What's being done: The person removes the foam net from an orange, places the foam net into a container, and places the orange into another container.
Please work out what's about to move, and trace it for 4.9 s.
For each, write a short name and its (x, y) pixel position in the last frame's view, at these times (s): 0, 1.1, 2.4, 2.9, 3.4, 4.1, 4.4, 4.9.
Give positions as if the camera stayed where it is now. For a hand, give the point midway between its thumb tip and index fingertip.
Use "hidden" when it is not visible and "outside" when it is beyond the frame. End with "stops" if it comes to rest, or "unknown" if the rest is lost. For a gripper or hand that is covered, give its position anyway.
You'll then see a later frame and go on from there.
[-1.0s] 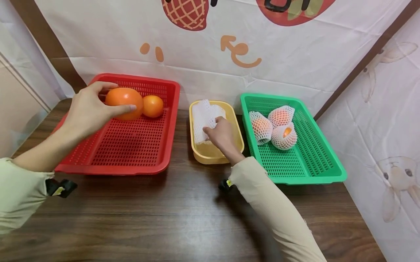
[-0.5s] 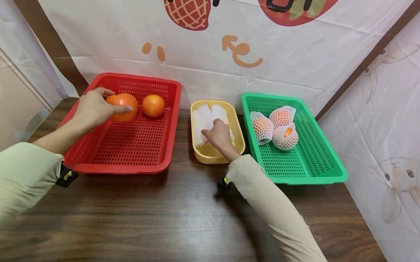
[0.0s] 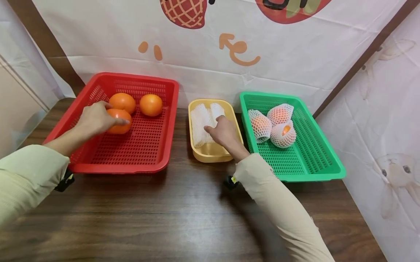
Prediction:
orange: (283, 135) (283, 135) (283, 136) (279, 140) (286, 133) (253, 146) (222, 170) (210, 186)
white foam net: (283, 136) (283, 136) (281, 137) (279, 141) (286, 133) (255, 144) (223, 169) (210, 186)
left hand: (114, 114) (109, 112) (148, 125) (154, 132) (150, 132) (178, 151) (195, 166) (200, 177)
right hand: (203, 123) (265, 113) (276, 136) (272, 139) (279, 135) (250, 147) (218, 171) (204, 186)

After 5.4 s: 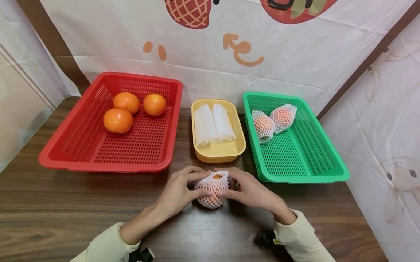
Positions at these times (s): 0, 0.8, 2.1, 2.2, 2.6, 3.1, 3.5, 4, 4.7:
orange: (212, 191) (211, 194) (205, 198) (207, 195) (209, 195) (204, 198) (205, 201) (210, 201) (203, 203)
white foam net: (213, 189) (211, 192) (206, 194) (208, 192) (210, 193) (205, 195) (207, 197) (210, 199) (205, 200)
left hand: (203, 182) (201, 188) (199, 184) (201, 183) (200, 182) (189, 180) (199, 182) (202, 186) (193, 182)
right hand: (209, 182) (208, 183) (204, 186) (207, 184) (211, 182) (201, 183) (204, 185) (208, 183) (201, 187)

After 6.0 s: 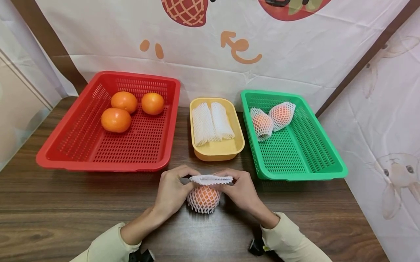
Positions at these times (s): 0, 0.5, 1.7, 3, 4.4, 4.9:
white foam net: (205, 193) (210, 191) (209, 189) (209, 186) (210, 184) (207, 182)
left hand: (189, 179) (201, 182) (201, 181) (200, 180) (201, 182) (195, 180)

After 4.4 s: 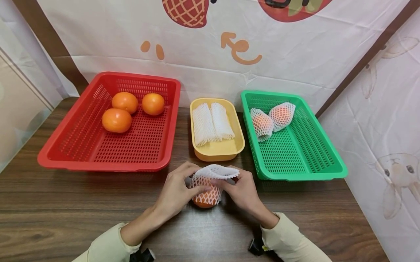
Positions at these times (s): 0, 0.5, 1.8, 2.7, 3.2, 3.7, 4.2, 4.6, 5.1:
orange: (205, 195) (204, 195) (204, 197) (165, 150) (136, 119) (130, 112) (137, 113) (137, 116) (140, 119)
white foam net: (210, 184) (207, 182) (224, 165) (229, 131) (223, 121) (223, 115) (223, 118) (220, 121) (223, 120)
left hand: (201, 182) (196, 180) (200, 193) (160, 148) (132, 116) (129, 105) (135, 108) (138, 111) (140, 115)
right hand: (205, 176) (200, 180) (219, 161) (227, 128) (223, 119) (222, 110) (222, 115) (222, 117) (243, 103)

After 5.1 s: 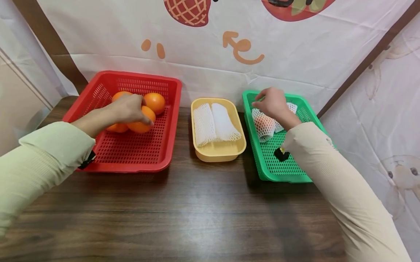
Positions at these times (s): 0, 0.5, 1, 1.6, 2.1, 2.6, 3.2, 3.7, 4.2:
orange in white foam net: (264, 125) (264, 125) (265, 123) (265, 123) (272, 114) (280, 109) (270, 122) (235, 144) (221, 158)
left hand: (141, 115) (143, 113) (141, 116) (143, 116) (152, 106) (175, 98) (200, 116) (209, 137) (206, 151)
right hand: (245, 103) (258, 113) (254, 119) (253, 125) (260, 116) (265, 110) (247, 121) (225, 142) (214, 161)

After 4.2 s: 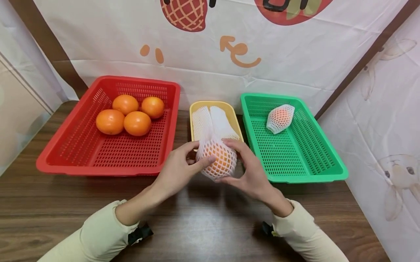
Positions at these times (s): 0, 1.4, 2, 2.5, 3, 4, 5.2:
orange in white foam net: (217, 158) (203, 187) (203, 189) (202, 189) (203, 191) (203, 194) (203, 195)
left hand: (204, 153) (198, 181) (197, 185) (188, 187) (197, 187) (194, 189) (196, 186)
right hand: (213, 163) (203, 180) (205, 181) (200, 184) (205, 183) (203, 187) (202, 187)

